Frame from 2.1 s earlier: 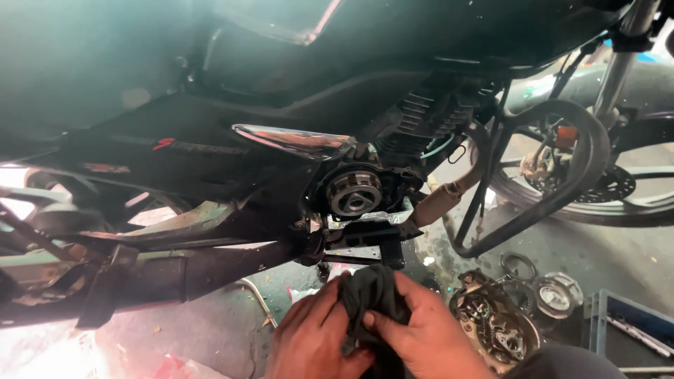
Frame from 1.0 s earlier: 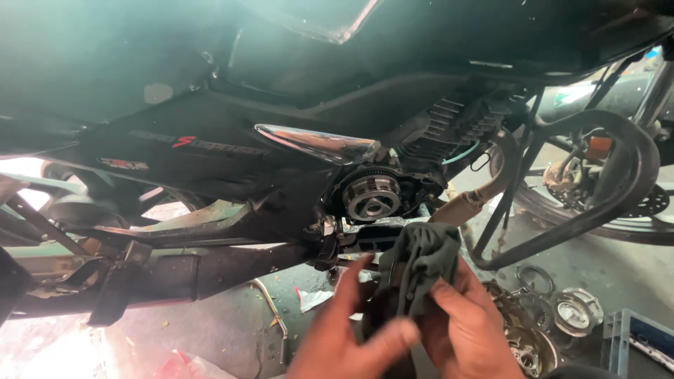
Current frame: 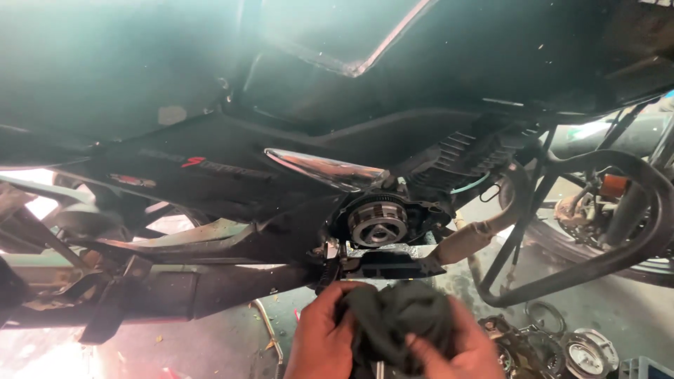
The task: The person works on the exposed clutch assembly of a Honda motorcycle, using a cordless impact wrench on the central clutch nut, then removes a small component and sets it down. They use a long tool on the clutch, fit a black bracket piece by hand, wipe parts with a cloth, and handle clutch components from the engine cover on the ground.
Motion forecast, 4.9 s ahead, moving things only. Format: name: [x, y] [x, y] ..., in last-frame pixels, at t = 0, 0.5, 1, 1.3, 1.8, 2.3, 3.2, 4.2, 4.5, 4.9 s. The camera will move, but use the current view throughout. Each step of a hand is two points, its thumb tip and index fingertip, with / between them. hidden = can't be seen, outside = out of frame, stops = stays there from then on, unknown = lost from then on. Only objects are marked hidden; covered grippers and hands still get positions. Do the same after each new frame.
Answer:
dark green cloth rag: [398, 321] [414, 319] [406, 332] [385, 307] [411, 342] [387, 343] [366, 339] [386, 346] [394, 358] [391, 366]
left hand: [365, 310]/[373, 296] [381, 327]/[395, 306] [359, 351]/[386, 309] [352, 286]/[361, 285] [375, 360]/[390, 329] [361, 323]/[377, 295] [340, 288]/[349, 288] [366, 322]/[375, 297] [381, 313]/[375, 324] [366, 351]/[378, 295]
right hand: [411, 336]/[422, 296] [424, 327]/[428, 295] [420, 346]/[419, 299] [411, 321]/[407, 293] [424, 340]/[428, 304] [419, 371]/[419, 333] [436, 292]/[426, 285] [544, 328]/[474, 327] [440, 314]/[420, 309] [409, 331]/[399, 321]

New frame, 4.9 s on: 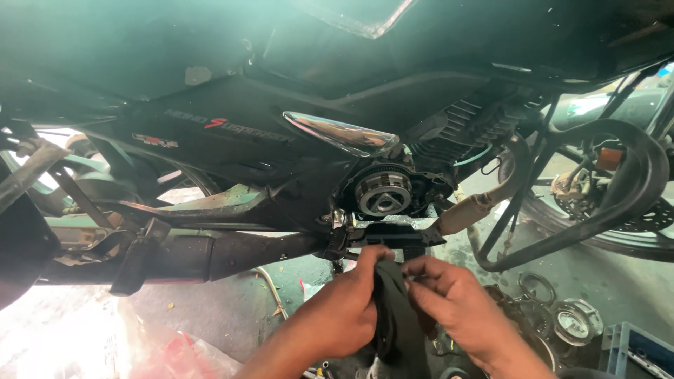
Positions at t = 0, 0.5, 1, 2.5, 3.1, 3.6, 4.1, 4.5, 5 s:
dark green cloth rag: [394, 316] [380, 346] hidden [377, 354] hidden hidden hidden hidden hidden
small black-framed mesh strainer: hidden [421, 227] [415, 228] [401, 226] [400, 226] hidden hidden hidden hidden
left hand: [371, 304]/[382, 255] [370, 313]/[388, 286] [361, 340]/[364, 321] [366, 353]/[360, 342] [368, 356]/[366, 343] [371, 357]/[360, 347] [379, 359]/[370, 348] [380, 362]/[375, 353] [376, 354]/[373, 343]
right hand: [410, 287]/[401, 281] [425, 236]/[421, 239] [418, 231]/[417, 229] [405, 225]/[401, 228] [406, 224]/[401, 227] [399, 227]/[398, 226] [404, 222]/[411, 227] stops

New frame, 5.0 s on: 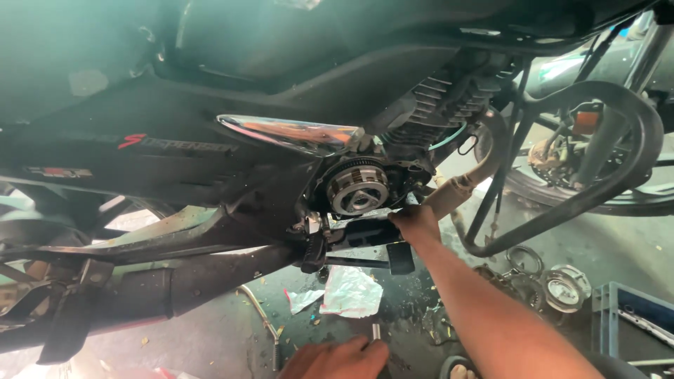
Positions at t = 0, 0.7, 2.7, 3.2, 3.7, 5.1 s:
dark green cloth rag: hidden [385, 368] [323, 365] [328, 361] [334, 356] outside
left hand: [371, 372]/[367, 358] [366, 347]/[385, 314] [345, 371]/[322, 359] unknown
right hand: [389, 214]/[394, 219] [401, 225]/[407, 219] [517, 325]/[518, 321] [509, 354]/[514, 348] [489, 320]/[495, 327] [501, 288]/[512, 292]

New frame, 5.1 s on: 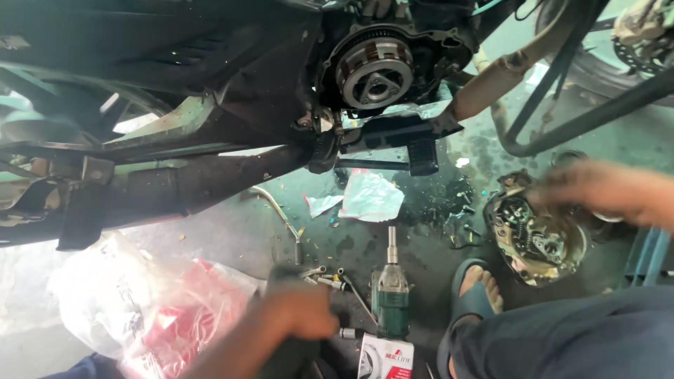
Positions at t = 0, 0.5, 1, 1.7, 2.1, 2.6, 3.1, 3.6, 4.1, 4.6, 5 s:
round metal rotor cup: [548, 242] [549, 253] [550, 256] [433, 156] [448, 155] [455, 150] [445, 101] [444, 113] [439, 103] [451, 96] [442, 100]
left hand: [329, 322]/[316, 309] [322, 336]/[303, 316] [313, 320]/[289, 290] [401, 153]/[423, 182] [404, 128]/[467, 181] [416, 132]/[457, 178] [404, 94]/[456, 124] [404, 108]/[434, 138] [393, 95]/[438, 130] [399, 97]/[439, 131] [398, 100]/[428, 133]
right hand: [527, 199]/[540, 206] [544, 264]/[560, 265] [546, 272]/[553, 257] [458, 225]/[453, 138] [465, 173]/[436, 147] [443, 165]/[440, 143] [469, 153]/[458, 124] [445, 180]/[424, 130] [458, 131]/[431, 128] [447, 153]/[451, 122] [425, 184]/[433, 132]

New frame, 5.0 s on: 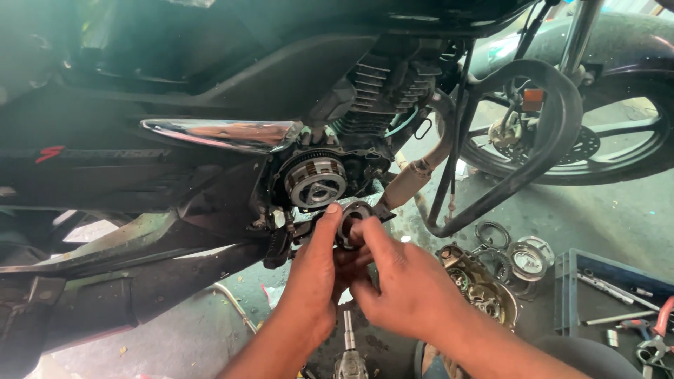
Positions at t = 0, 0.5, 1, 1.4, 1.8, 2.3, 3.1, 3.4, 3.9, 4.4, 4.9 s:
round metal rotor cup: [355, 224] [349, 218] [353, 223] [348, 226] [342, 216] [353, 228] [360, 193] stops
left hand: [331, 211]/[358, 231] [324, 205]/[359, 222] [328, 208]/[357, 228] [329, 210]/[356, 227] [317, 201]/[356, 222] [327, 207]/[360, 227] [334, 231]/[321, 230] [354, 203]/[349, 212] [353, 198]/[356, 208] [352, 198]/[354, 205] [349, 195]/[356, 202]
right hand: [358, 278]/[358, 238] [363, 241]/[365, 220] [355, 263]/[359, 226] [348, 263]/[356, 229] [371, 238]/[379, 215] [358, 235]/[356, 196] [361, 200]/[371, 184] [363, 199]/[366, 184] [360, 199]/[366, 187] [363, 199]/[365, 189] [360, 194]/[371, 187]

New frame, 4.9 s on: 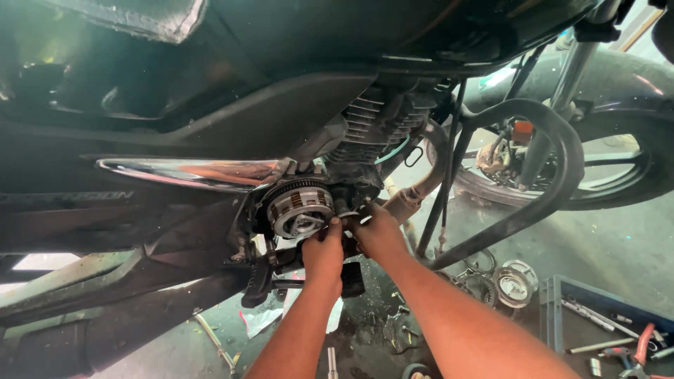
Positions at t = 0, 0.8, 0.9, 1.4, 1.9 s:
left hand: [337, 220]/[343, 226] [349, 248]/[340, 222] [351, 247]/[339, 221] [351, 255]/[339, 222] [364, 258]/[347, 220]
right hand: [348, 219]/[359, 211] [346, 220]/[360, 217] [353, 228]/[367, 223] [357, 246]/[350, 217] [362, 244]/[357, 226]

